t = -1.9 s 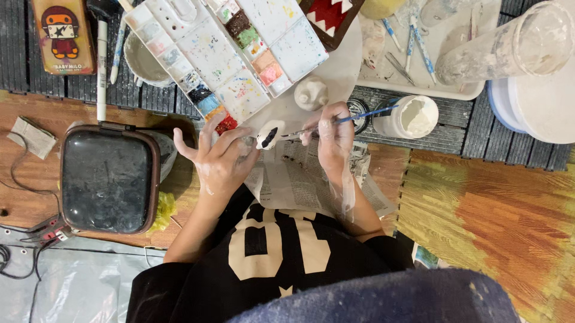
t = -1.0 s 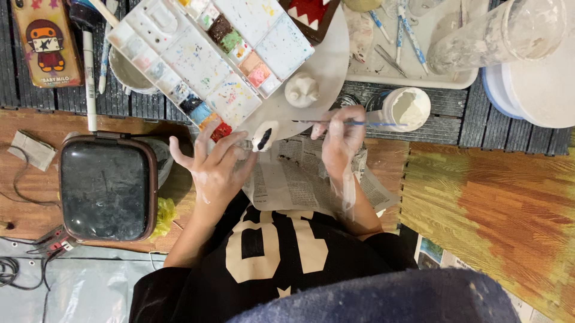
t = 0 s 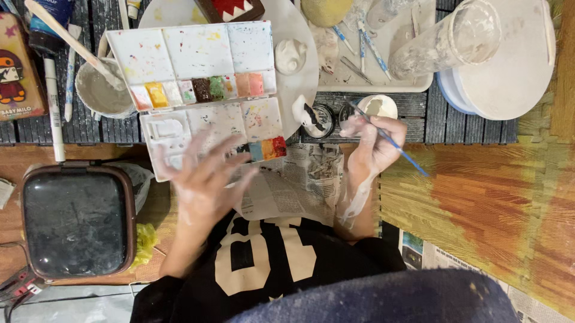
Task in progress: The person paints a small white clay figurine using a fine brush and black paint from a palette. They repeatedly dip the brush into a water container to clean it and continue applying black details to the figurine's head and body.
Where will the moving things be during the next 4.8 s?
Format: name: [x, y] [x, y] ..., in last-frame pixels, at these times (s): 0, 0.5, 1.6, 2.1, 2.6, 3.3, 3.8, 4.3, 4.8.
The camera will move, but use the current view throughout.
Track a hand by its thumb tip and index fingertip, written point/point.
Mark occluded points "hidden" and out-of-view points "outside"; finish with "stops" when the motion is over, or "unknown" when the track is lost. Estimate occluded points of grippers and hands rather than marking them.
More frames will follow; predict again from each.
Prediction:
small white clay figurine with black crest: [305, 113] [305, 113] [310, 113] [326, 62] stops
fine blue paintbrush: [386, 136] [385, 124] [398, 163] [322, 152] [335, 143] [388, 91] [365, 81] [362, 79] [359, 80]
white folding paint palette: [198, 100] [198, 100] [198, 100] [198, 100] [198, 100] [221, 110] stops
brown toothy Domo figure: [231, 7] [231, 7] [231, 7] [231, 7] [231, 7] [190, 2] [184, 3] stops
plain white round clay figure: [290, 56] [290, 56] [290, 56] [290, 56] [290, 56] [279, 28] [276, 20] stops
left hand: [259, 163]/[246, 157] [134, 168]/[120, 155] [291, 137]/[304, 86] [160, 137]/[141, 129] [91, 135]/[99, 125] [153, 123]/[164, 112] stops
right hand: [368, 127]/[376, 119] [357, 110]/[366, 107] [380, 149]/[380, 147] [321, 153]/[316, 151] [323, 149]/[319, 145] [358, 79]/[364, 81] [335, 66]/[346, 66] [330, 64]/[344, 64] [330, 65]/[344, 66]

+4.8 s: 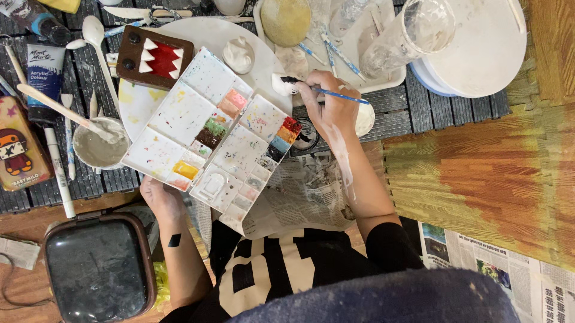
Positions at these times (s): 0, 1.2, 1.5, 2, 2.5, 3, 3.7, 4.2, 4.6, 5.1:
fine blue paintbrush: [328, 92] [333, 95] [333, 92] [305, 132] [315, 150] [349, 126] [316, 43] [302, 43] stops
left hand: [153, 166]/[162, 155] [153, 164]/[164, 155] [153, 165]/[163, 155] [158, 167]/[169, 160] [157, 166]/[167, 159] [156, 168]/[164, 160] [165, 173]/[172, 166] stops
right hand: [298, 83]/[311, 82] [304, 84]/[317, 84] [305, 82]/[318, 83] [293, 126]/[294, 120] [294, 150]/[305, 148] [315, 123]/[325, 119] [291, 54]/[301, 52] [281, 51]/[294, 52] stops

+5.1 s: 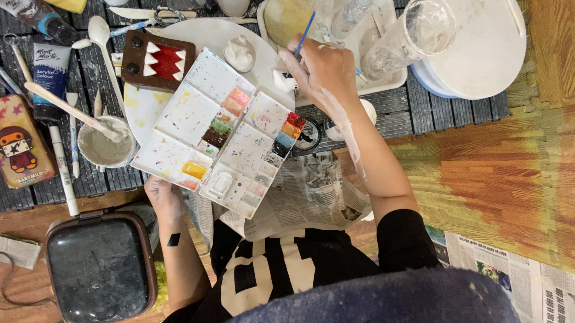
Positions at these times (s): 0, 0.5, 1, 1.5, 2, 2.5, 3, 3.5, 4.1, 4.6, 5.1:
fine blue paintbrush: [301, 43] [299, 46] [297, 55] [296, 63] [299, 61] [306, 44] [298, 54] [385, 54] [362, 111] [315, 139] [293, 143]
white folding paint palette: [218, 136] [219, 136] [219, 136] [219, 136] [219, 136] [219, 136] [219, 136] [211, 139] [182, 126] [168, 106] [159, 108]
brown toothy Domo figure: [158, 60] [158, 60] [158, 60] [158, 60] [158, 60] [158, 60] [158, 60] [165, 55] [212, 35] [231, 47] [242, 60]
plain white round clay figure: [239, 53] [239, 53] [239, 53] [239, 53] [239, 53] [239, 53] [239, 53] [246, 60] [268, 89] [257, 121] [247, 135]
left hand: [165, 172]/[173, 167] [167, 172]/[175, 167] [166, 172]/[174, 167] [166, 173]/[174, 168] [164, 173]/[174, 166] [167, 172]/[173, 166] [167, 169]/[174, 165] [155, 165]/[164, 153] [136, 219]/[137, 213] [226, 196]/[219, 186] [209, 209]/[180, 191]
right hand: [282, 54]/[295, 49] [282, 57]/[294, 51] [283, 60]/[293, 54] [282, 64]/[293, 56] [281, 63]/[292, 57] [283, 53]/[297, 52] [282, 56]/[292, 56] [351, 56]/[356, 57] [331, 110]/[333, 102] [303, 140]/[303, 139] [282, 146]/[280, 146]

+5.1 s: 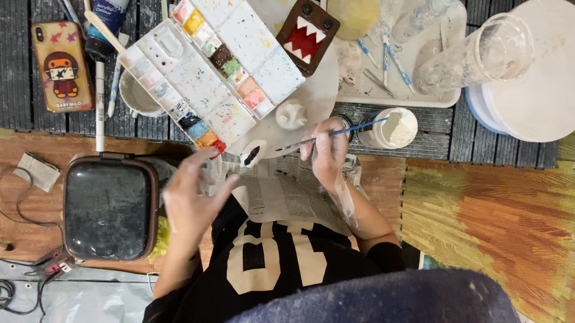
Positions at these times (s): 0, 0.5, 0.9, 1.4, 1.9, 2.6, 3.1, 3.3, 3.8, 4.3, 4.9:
small white clay figurine with black crest: [252, 153] [253, 153] [249, 153] [272, 154] [292, 177] [292, 172] [258, 169] [214, 174] [181, 177] [198, 173] [217, 170]
fine blue paintbrush: [332, 134] [330, 133] [331, 135] [371, 142] [360, 153] [363, 154] [350, 117] [279, 109] [211, 109] [272, 107] [281, 150]
left hand: [235, 177]/[213, 152] [261, 160]/[239, 139] [257, 162]/[233, 143] [277, 171]/[261, 136] [289, 196]/[287, 154] [290, 191]/[288, 151] [258, 187]/[243, 149] [220, 190]/[196, 156] [189, 192]/[160, 163] [204, 188]/[173, 155] [222, 186]/[193, 151]
right hand: [322, 133]/[318, 134] [323, 131]/[318, 133] [322, 132]/[318, 134] [352, 140]/[353, 137] [346, 156]/[342, 151] [344, 156]/[344, 152] [334, 111]/[335, 103] [254, 105]/[259, 99] [195, 118]/[203, 111] [242, 112]/[251, 111] [256, 149]/[264, 146]

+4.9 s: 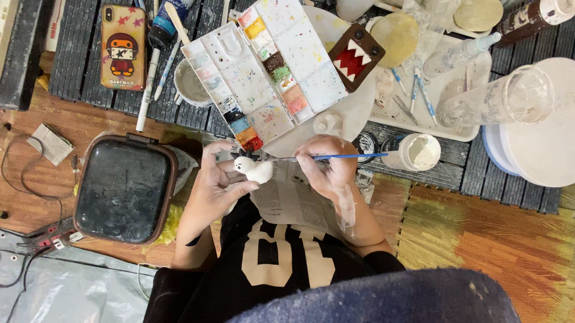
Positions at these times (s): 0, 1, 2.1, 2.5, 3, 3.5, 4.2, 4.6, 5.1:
small white clay figurine with black crest: [253, 168] [259, 167] [264, 177] [266, 186] [266, 186] [267, 186] [263, 168] [267, 168] [271, 162]
fine blue paintbrush: [323, 157] [331, 168] [354, 151] [340, 155] [335, 155] [340, 154] [363, 148] [356, 161] [349, 178]
left hand: [254, 184]/[233, 146] [259, 183]/[239, 148] [259, 193]/[249, 148] [260, 201]/[256, 155] [262, 203]/[257, 156] [263, 201]/[257, 156] [269, 179]/[241, 153] [257, 163]/[244, 174] [257, 154]/[247, 167]
right hand: [299, 153]/[308, 151] [300, 158]/[313, 157] [336, 151]/[334, 148] [334, 160]/[326, 155] [328, 159]/[322, 155] [331, 157]/[325, 154] [356, 151]/[361, 142] [344, 160]/[350, 153] [333, 177]/[339, 169]

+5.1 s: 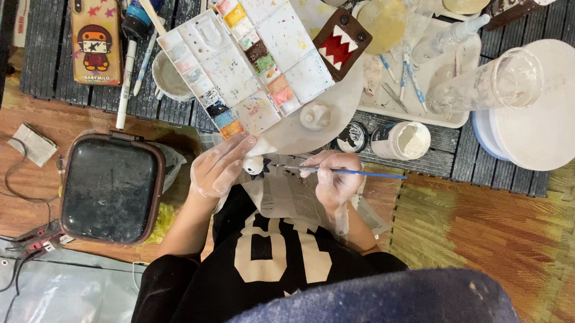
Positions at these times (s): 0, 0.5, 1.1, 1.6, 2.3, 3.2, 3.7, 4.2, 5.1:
small white clay figurine with black crest: [257, 158] [260, 157] [262, 150] [261, 148] [261, 149] [260, 147] [259, 147] [259, 146] [273, 145]
fine blue paintbrush: [338, 170] [335, 174] [330, 170] [331, 170] [328, 171] [324, 175] [327, 177] [322, 183] [365, 163]
left hand: [242, 150]/[232, 164] [242, 146]/[237, 155] [244, 141]/[243, 142] [244, 141]/[243, 139] [245, 139]/[242, 139] [245, 139]/[240, 143] [244, 137]/[237, 145] [244, 137]/[239, 142] [283, 160]/[256, 128]
right hand: [322, 170]/[328, 162] [313, 167]/[322, 161] [308, 161]/[317, 156] [309, 160]/[318, 155] [304, 161]/[315, 157] [302, 163]/[312, 161] [305, 166]/[314, 162] [298, 168]/[310, 167] [361, 151]/[356, 139]

